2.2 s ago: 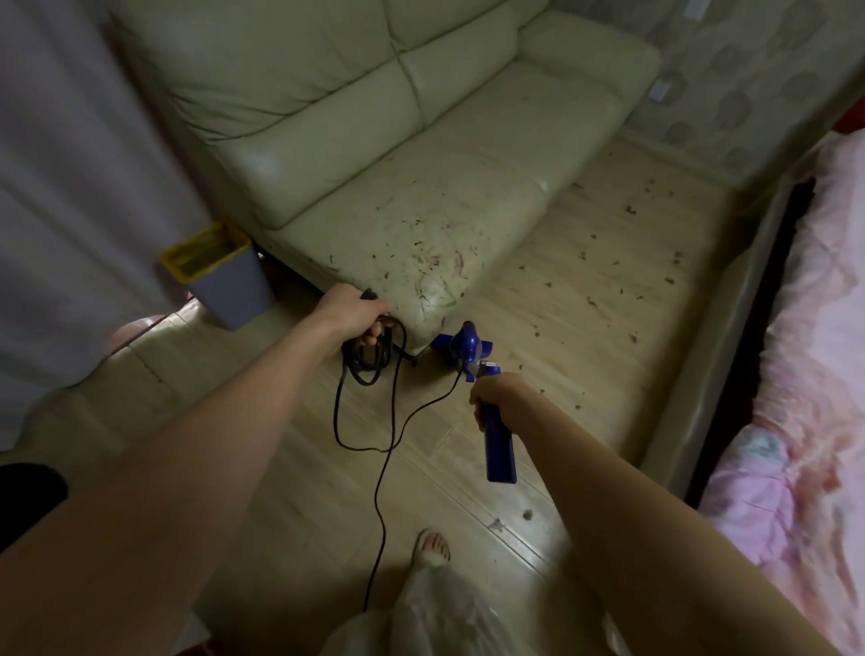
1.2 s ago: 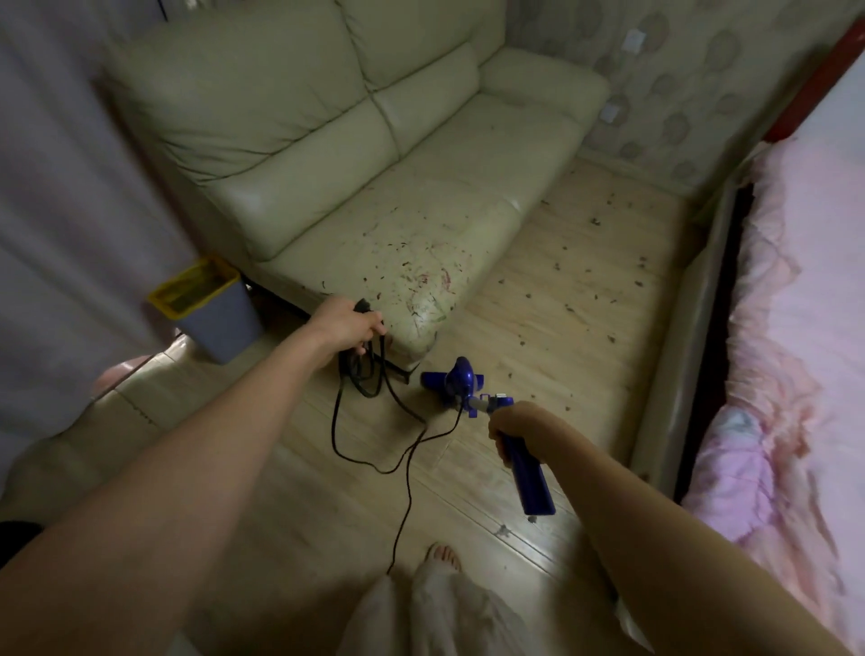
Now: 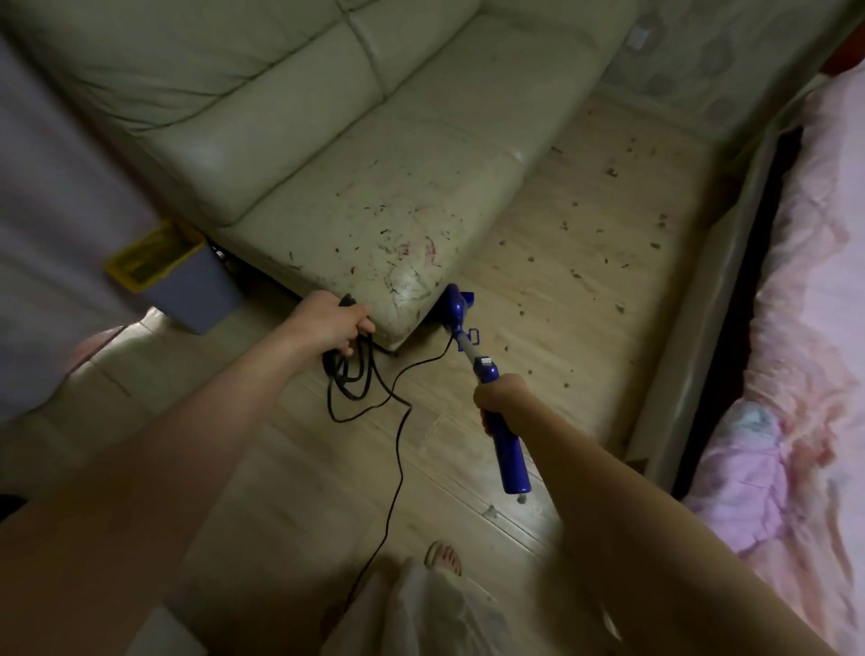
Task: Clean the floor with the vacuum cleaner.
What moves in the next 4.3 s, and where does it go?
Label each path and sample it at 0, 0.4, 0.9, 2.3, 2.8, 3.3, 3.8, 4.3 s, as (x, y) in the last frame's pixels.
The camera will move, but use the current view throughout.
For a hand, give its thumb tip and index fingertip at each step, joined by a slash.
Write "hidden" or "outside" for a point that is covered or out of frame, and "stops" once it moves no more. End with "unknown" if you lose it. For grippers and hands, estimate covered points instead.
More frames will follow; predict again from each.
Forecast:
blue stick vacuum cleaner: (472, 354) (449, 389) (384, 505) (440, 355) (419, 416) (360, 522) (353, 468) (412, 377)
coiled black power cord: (351, 363) (316, 375) (302, 415) (331, 402) (308, 423) (311, 437) (285, 405) (320, 364)
left hand: (366, 302)/(374, 324) (350, 319)/(357, 341) (345, 370)/(346, 391) (361, 358)/(360, 381) (342, 373)/(345, 399) (357, 392)/(356, 419) (325, 357)/(328, 382) (357, 317)/(361, 337)
right hand: (476, 407)/(486, 400) (473, 441)/(479, 435) (378, 556)/(393, 552) (425, 395)/(441, 391) (406, 459)/(421, 457) (315, 569)/(360, 528) (308, 461)/(344, 449) (369, 353)/(407, 370)

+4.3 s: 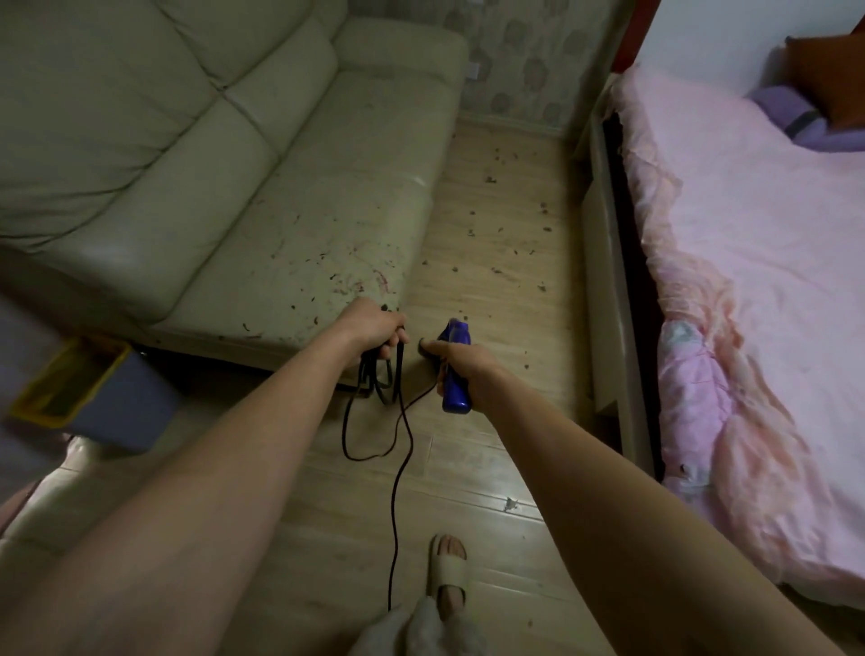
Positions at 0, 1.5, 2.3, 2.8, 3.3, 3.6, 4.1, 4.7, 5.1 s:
blue stick vacuum cleaner: (456, 354) (497, 334) (468, 443) (496, 344) (522, 269) (528, 264) (545, 311) (544, 440) (489, 443)
coiled black power cord: (380, 368) (397, 331) (397, 392) (416, 351) (447, 298) (447, 302) (463, 310) (450, 367) (431, 375)
left hand: (400, 316)/(406, 333) (417, 284)/(425, 307) (431, 331)/(433, 358) (441, 300)/(445, 321) (461, 262)/(466, 279) (463, 269)/(466, 284) (482, 271)/(487, 289) (490, 307)/(490, 331) (472, 317)/(471, 345)
right hand: (417, 345)/(444, 354) (493, 354)/(504, 355) (434, 445)/(459, 435) (473, 365)/(486, 360) (513, 303)/(521, 303) (525, 298)/(533, 297) (557, 348)/(563, 343) (546, 446)/(556, 447) (470, 424)/(486, 425)

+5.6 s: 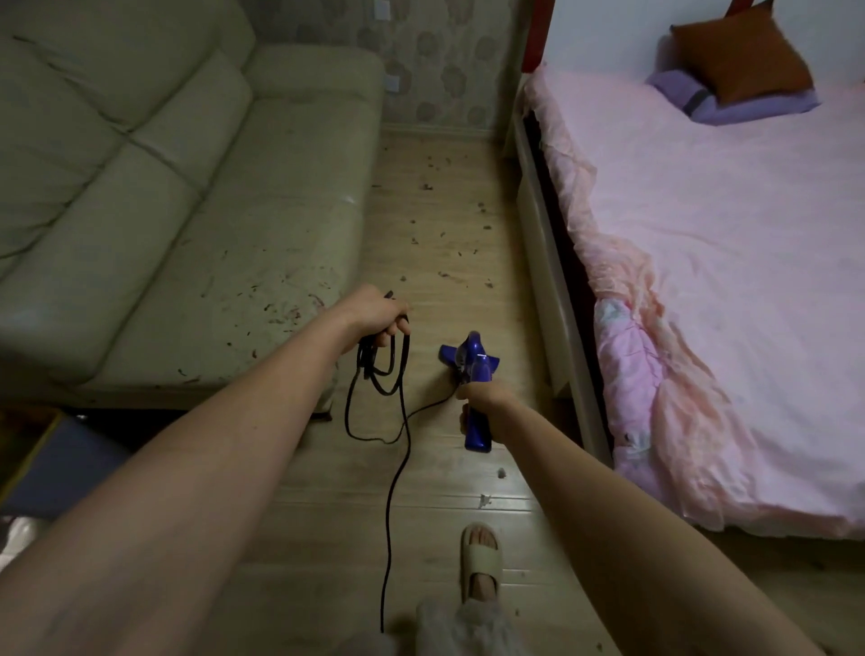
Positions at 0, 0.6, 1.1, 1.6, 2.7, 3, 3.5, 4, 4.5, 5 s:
blue stick vacuum cleaner: (476, 375) (530, 269) (539, 264) (539, 308) (504, 371) (521, 325) (564, 264) (576, 285) (559, 364) (563, 414)
coiled black power cord: (383, 357) (469, 272) (480, 268) (465, 288) (432, 334) (458, 305) (502, 273) (521, 277) (493, 329) (494, 380)
left hand: (404, 303)/(409, 326) (479, 241)/(481, 250) (489, 242)/(494, 248) (482, 252)/(485, 266) (459, 288)/(460, 306) (477, 266)/(479, 280) (514, 246)/(517, 256) (538, 248)/(540, 259) (522, 290)/(520, 308) (526, 338)/(523, 353)
right hand: (453, 400)/(469, 392) (529, 297)/(537, 295) (541, 297)/(547, 296) (549, 335)/(556, 332) (480, 390)/(497, 386) (499, 343)/(512, 345) (563, 292)/(570, 291) (589, 318)/(591, 315) (554, 401)/(564, 397) (557, 456)/(565, 448)

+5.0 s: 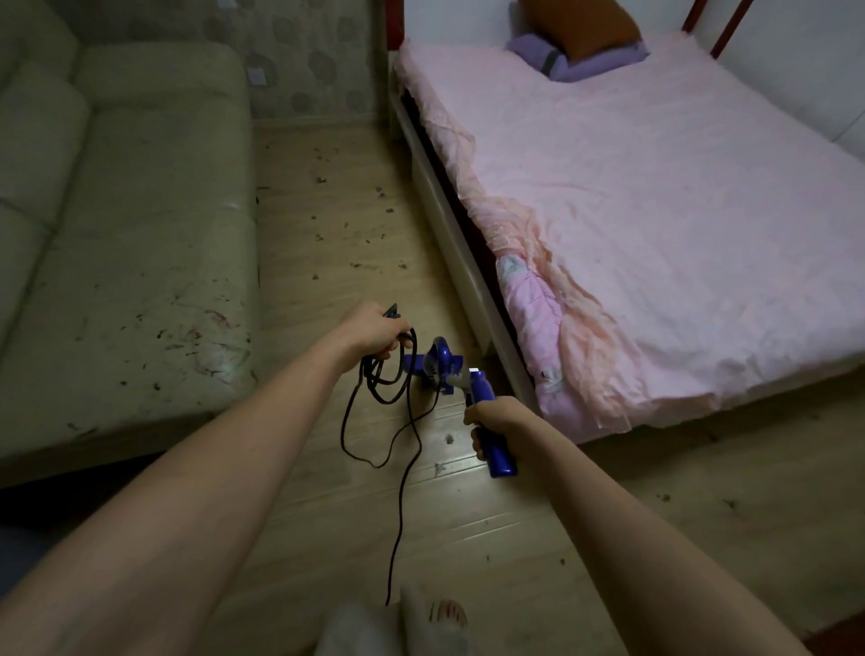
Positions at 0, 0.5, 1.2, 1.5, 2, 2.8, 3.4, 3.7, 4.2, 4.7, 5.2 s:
blue stick vacuum cleaner: (464, 383) (489, 366) (448, 406) (420, 484) (422, 556) (459, 655) (478, 604) (491, 642) (483, 547) (521, 426) (512, 315)
coiled black power cord: (387, 368) (400, 396) (351, 443) (341, 485) (323, 540) (401, 563) (390, 543) (425, 527) (404, 507) (449, 407) (446, 309)
left hand: (407, 321)/(409, 335) (415, 352)/(420, 366) (371, 397)/(377, 416) (371, 430)/(376, 448) (355, 483)/(359, 501) (446, 512)/(446, 529) (429, 502)/(426, 520) (468, 490)/(461, 499) (448, 466)/(442, 481) (474, 372)/(472, 385) (463, 282)/(466, 288)
right hand: (463, 424)/(473, 413) (504, 416)/(514, 405) (452, 452)/(453, 441) (412, 520)/(426, 501) (404, 580)/(410, 566) outside (475, 652)/(489, 633) outside (487, 595)/(498, 582) (533, 456)/(534, 447) (509, 333)/(512, 333)

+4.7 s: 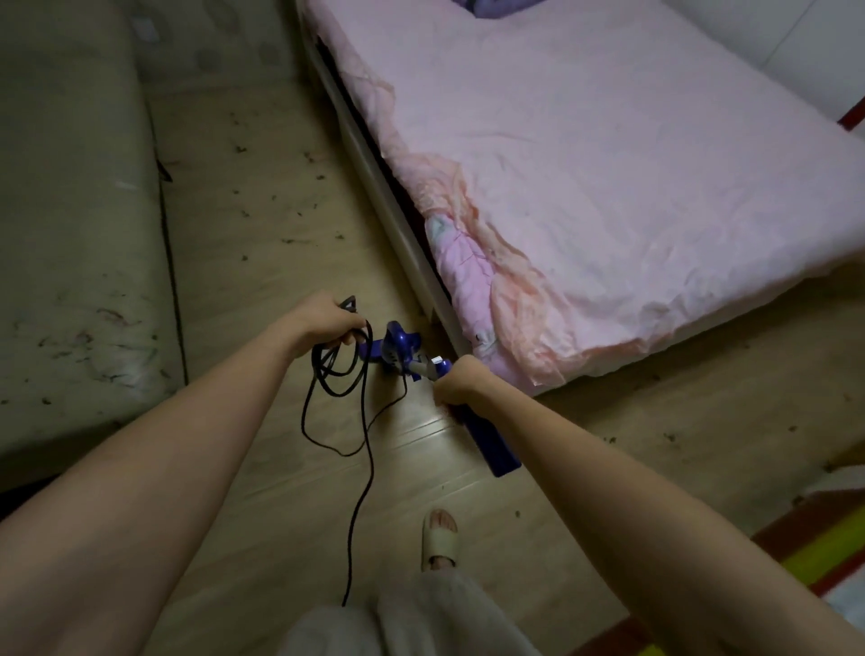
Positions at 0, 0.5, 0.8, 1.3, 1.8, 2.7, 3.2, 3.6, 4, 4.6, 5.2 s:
blue stick vacuum cleaner: (427, 369) (415, 255) (399, 217) (360, 132) (347, 74) (364, 107) (374, 127) (361, 101) (348, 74) (342, 81) (339, 129)
coiled black power cord: (341, 360) (332, 255) (315, 221) (281, 133) (279, 90) (277, 93) (291, 100) (294, 113) (295, 102) (277, 98) (252, 107)
left hand: (364, 320)/(364, 333) (348, 223)/(351, 230) (324, 189)/(330, 196) (287, 110)/(292, 113) (279, 65)/(283, 73) (280, 65)/(283, 72) (294, 67)/(298, 74) (294, 81)/(298, 91) (298, 77)/(301, 87) (272, 77)/(279, 79) (248, 79)/(256, 80)
right hand: (440, 398)/(444, 388) (412, 275)/(418, 274) (406, 235)/(408, 232) (363, 144)/(366, 146) (354, 88)/(357, 88) (378, 119)/(379, 121) (387, 130)/(388, 134) (359, 109)/(368, 110) (358, 88)/(359, 90) (348, 94)/(350, 99) (340, 133)/(339, 138)

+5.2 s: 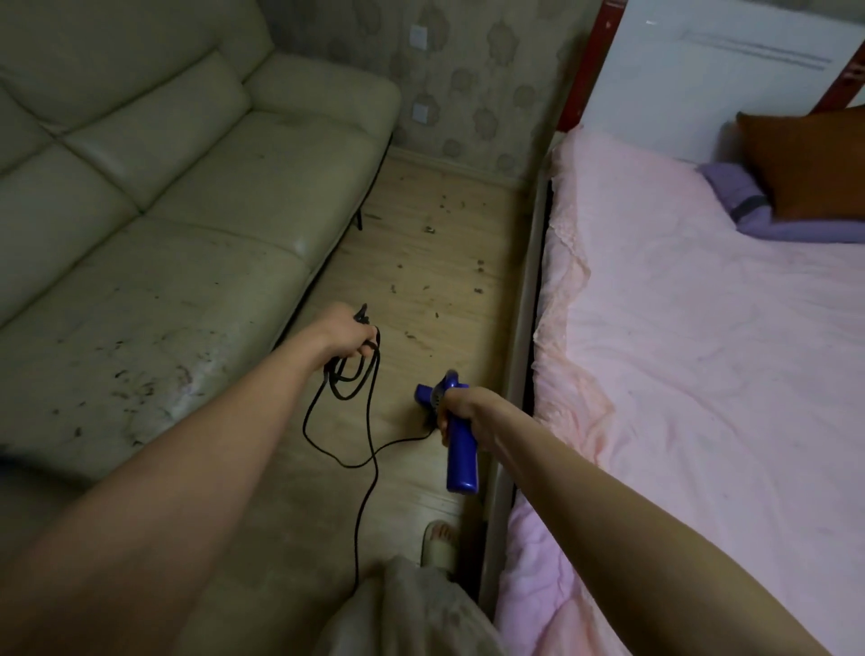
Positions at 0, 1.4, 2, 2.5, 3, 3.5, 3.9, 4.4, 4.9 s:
blue stick vacuum cleaner: (451, 410) (449, 289) (450, 316) (402, 415) (382, 434) (394, 336) (392, 290) (384, 301) (385, 369)
coiled black power cord: (351, 365) (367, 299) (358, 299) (303, 360) (276, 390) (305, 339) (315, 313) (298, 322) (277, 365)
left hand: (373, 328)/(376, 340) (379, 274)/(381, 278) (373, 271)/(375, 278) (327, 317)/(326, 333) (303, 344)/(303, 357) (322, 302)/(320, 311) (325, 282)/(327, 291) (306, 289)/(308, 300) (287, 326)/(291, 337)
right hand: (443, 424)/(449, 411) (446, 317)/(451, 316) (447, 339)/(447, 337) (391, 431)/(402, 417) (374, 448)/(388, 431) (402, 365)/(401, 361) (402, 318)/(401, 316) (389, 327)/(387, 322) (381, 394)/(386, 385)

